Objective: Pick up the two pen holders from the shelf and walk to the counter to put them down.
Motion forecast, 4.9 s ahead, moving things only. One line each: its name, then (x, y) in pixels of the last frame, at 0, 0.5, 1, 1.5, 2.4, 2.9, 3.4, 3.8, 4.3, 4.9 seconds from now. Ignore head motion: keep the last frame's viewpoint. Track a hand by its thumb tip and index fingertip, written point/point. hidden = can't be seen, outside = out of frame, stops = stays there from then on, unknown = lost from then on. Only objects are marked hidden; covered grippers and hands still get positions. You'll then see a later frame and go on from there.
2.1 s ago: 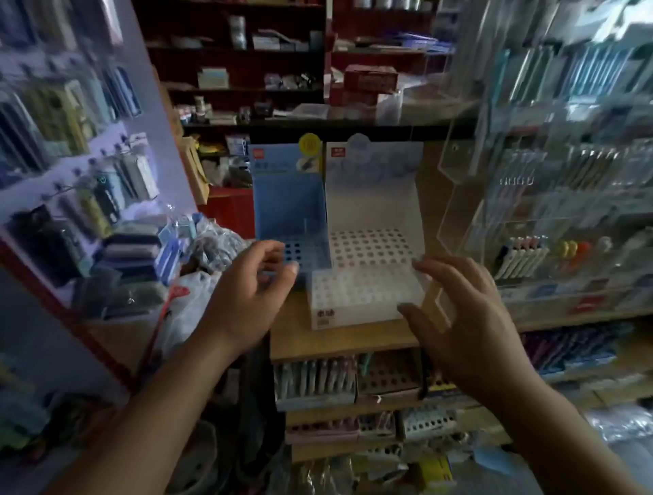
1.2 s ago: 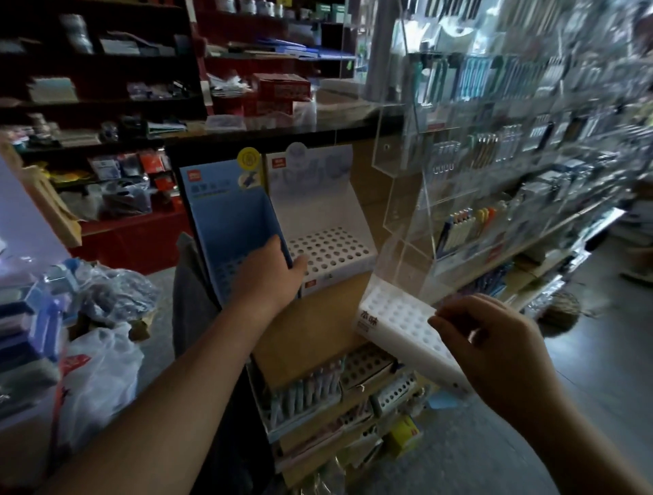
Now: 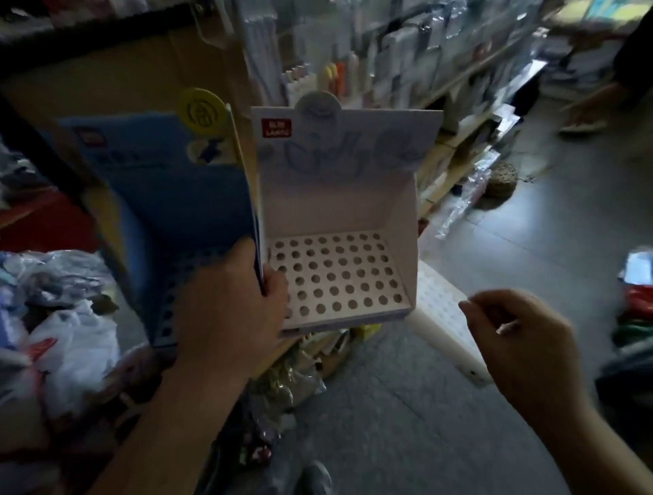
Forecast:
blue cardboard pen holder: (184, 230) (443, 279) (469, 254) (547, 161) (607, 75) (623, 56) (597, 37) (571, 29) (543, 13) outside
white cardboard pen holder: (339, 225) (541, 320) (549, 285) (614, 178) outside outside (634, 31) (601, 21) (568, 6) outside
translucent plastic pen holder: (449, 316) (586, 453) (608, 344) outside outside outside outside (625, 26) (582, 8) outside
left hand: (271, 264)/(262, 278) (476, 319)/(473, 326) (495, 285)/(493, 286) (572, 183)/(569, 185) (627, 89)/(625, 90) (642, 65)/(643, 64) (613, 44)/(613, 43) (585, 32)/(585, 33) (555, 16)/(556, 15) (518, 1)/(518, 1)
right hand: (465, 308)/(468, 309) (601, 468)/(608, 473) (622, 348)/(625, 351) outside outside outside outside (629, 26)/(629, 26) (585, 8)/(585, 8) outside

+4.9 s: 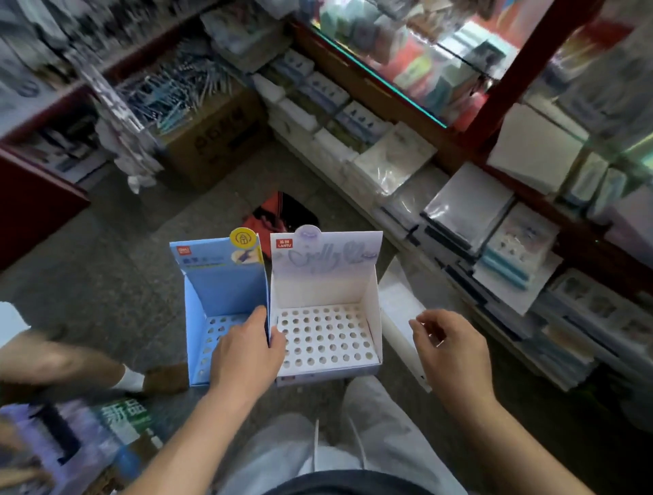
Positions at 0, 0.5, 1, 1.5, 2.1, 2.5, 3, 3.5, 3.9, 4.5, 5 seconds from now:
blue cardboard pen holder: (225, 304) (169, 147) (153, 46) (234, 53) (291, 72) (294, 73) (290, 71) (288, 70) (290, 69) (281, 60) (277, 53)
white cardboard pen holder: (325, 306) (249, 132) (215, 34) (276, 48) (317, 82) (319, 84) (318, 85) (316, 85) (318, 85) (329, 86) (327, 84)
translucent plastic pen holder: (404, 316) (330, 162) (292, 101) (322, 98) (341, 125) (348, 126) (353, 127) stops
left hand: (276, 323)/(274, 325) (215, 165)/(213, 165) (189, 62)/(189, 66) (256, 63)/(256, 65) (300, 84)/(300, 84) (301, 87)/(303, 80) (299, 91)/(299, 87) (278, 86)/(279, 79) (284, 100)/(287, 83) (284, 88)/(284, 75) (282, 83)/(279, 68)
right hand: (412, 323)/(414, 316) (321, 132)/(323, 132) (280, 64)/(283, 66) (313, 71)/(312, 67) (331, 107)/(328, 106) (335, 110)/(334, 111) (338, 116)/(342, 117) (335, 110)/(345, 111) (306, 107)/(313, 101) (311, 114)/(317, 105) (310, 114)/(313, 102)

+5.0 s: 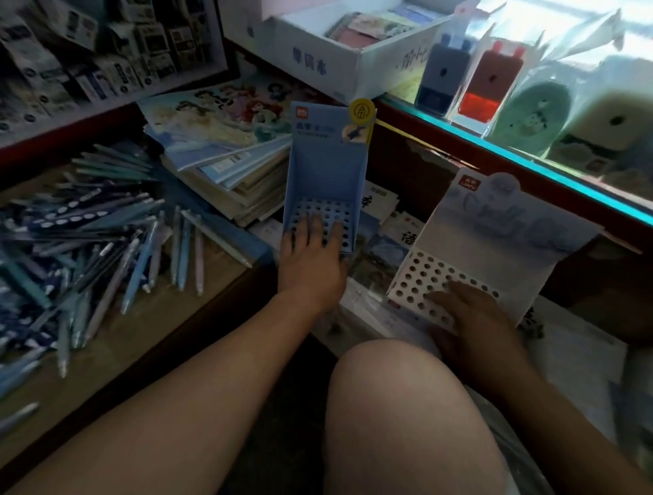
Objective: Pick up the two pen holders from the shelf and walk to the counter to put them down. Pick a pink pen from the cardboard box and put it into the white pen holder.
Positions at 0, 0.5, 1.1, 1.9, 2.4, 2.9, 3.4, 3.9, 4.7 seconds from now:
blue cardboard pen holder: (326, 182) (302, 194) stops
pile of pens: (82, 250) (82, 250) (82, 250) (82, 250) (38, 284) (63, 287) (49, 291) (48, 290) outside
left hand: (345, 252)/(335, 215) (285, 235)/(275, 203) outside outside outside outside outside outside outside
right hand: (430, 334)/(431, 298) (380, 294)/(381, 261) (48, 283)/(57, 230) (97, 245)/(105, 240) (29, 175)/(63, 153) (48, 179)/(64, 160) (48, 208)/(57, 188) (22, 194)/(61, 179) (47, 202)/(67, 182)

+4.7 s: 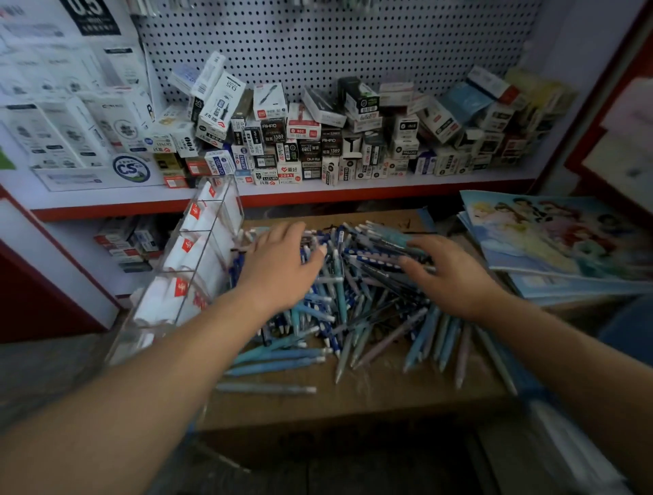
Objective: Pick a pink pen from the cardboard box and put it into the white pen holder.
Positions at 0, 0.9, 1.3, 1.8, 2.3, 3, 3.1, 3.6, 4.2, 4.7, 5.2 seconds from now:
pile of pens: (342, 291) (335, 296) (334, 293) (334, 295) (328, 295) (326, 287) stops
pale grey pen: hidden hidden hidden hidden (431, 310) (435, 337) (402, 358) (338, 355) (363, 341) (369, 345) (340, 345)
pink pen: (463, 355) (463, 355) (463, 355) (463, 355) (463, 355) (463, 355) (456, 353) (422, 345) (425, 348) (392, 344) (350, 345)
left hand: (323, 244)/(303, 219) (327, 365)/(279, 303) (338, 356)/(294, 296) (311, 365)/(260, 307) (323, 363)/(271, 306) (322, 369)/(324, 335) (351, 400)/(358, 361) (341, 375)/(351, 370) (364, 367)/(371, 346) (374, 373)/(385, 358) (354, 376)/(363, 362)
right hand: (400, 256)/(406, 241) (393, 318)/(427, 291) (383, 310)/(419, 285) (399, 319)/(437, 291) (375, 322)/(408, 292) (429, 328)/(433, 319) (396, 353)/(399, 346) (428, 320)/(437, 332) (425, 327)/(452, 312) (392, 340)/(394, 333) (426, 317)/(434, 327)

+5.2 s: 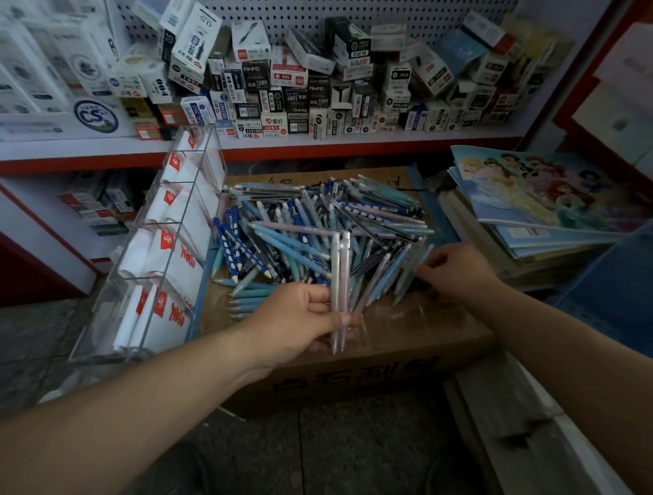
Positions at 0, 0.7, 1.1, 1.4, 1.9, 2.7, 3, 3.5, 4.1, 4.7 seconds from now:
pale grey pen: (335, 293) (339, 291) (341, 292) (342, 285) (325, 285) (320, 287) (328, 287) (332, 294) (299, 293) (311, 285)
pink pen: (345, 292) (349, 292) (349, 293) (351, 285) (334, 285) (329, 288) (337, 286) (341, 294) (308, 292) (320, 284)
light blue pen: (416, 267) (423, 291) (428, 283) (400, 278) (345, 285) (339, 288) (346, 286) (351, 294) (317, 290) (329, 283)
pale green pen: hidden (408, 269) (408, 269) hidden hidden (436, 277) (430, 282) (361, 291) (326, 287) (338, 279)
left hand: (349, 321)/(357, 308) (350, 320)/(357, 307) (351, 318)/(359, 306) (353, 308)/(362, 298) (347, 320)/(352, 298) (341, 320)/(346, 303) (350, 316)/(354, 301) (352, 332)/(363, 310) (330, 328)/(330, 307) (339, 321)/(339, 298)
right hand: (415, 268)/(422, 277) (416, 280)/(425, 280) (422, 293)/(429, 292) (396, 285)/(393, 279) (372, 279)/(376, 281) (425, 288)/(440, 282) (424, 282)/(424, 276) (355, 303)/(361, 297) (392, 261)/(398, 271) (387, 267)/(397, 273)

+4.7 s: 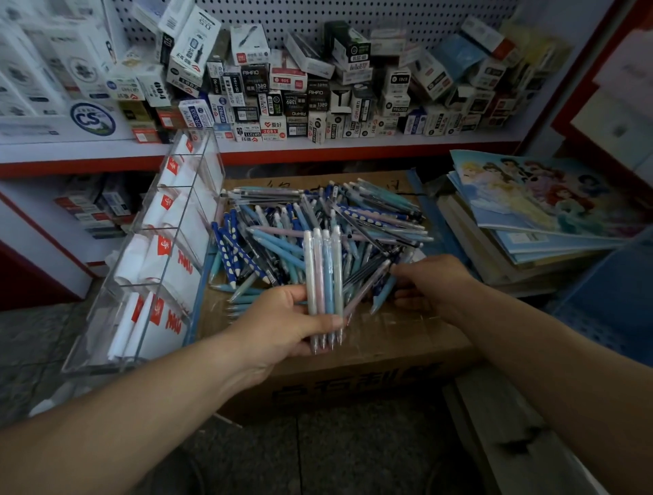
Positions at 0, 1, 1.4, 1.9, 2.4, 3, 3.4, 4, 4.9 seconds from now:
pale grey pen: (310, 291) (541, 289) outside outside outside outside outside outside outside
pink pen: (319, 290) (557, 291) outside outside outside outside outside outside outside
light blue pen: (329, 289) (573, 296) outside outside outside outside outside outside outside
pale green pen: (338, 286) (602, 300) outside outside outside outside outside outside outside
light blue pen: (388, 289) outside outside outside outside outside outside stops
left hand: (339, 328)/(338, 304) (594, 361)/(580, 326) outside outside outside outside outside outside outside
right hand: (387, 272)/(397, 279) outside outside outside outside outside outside outside outside

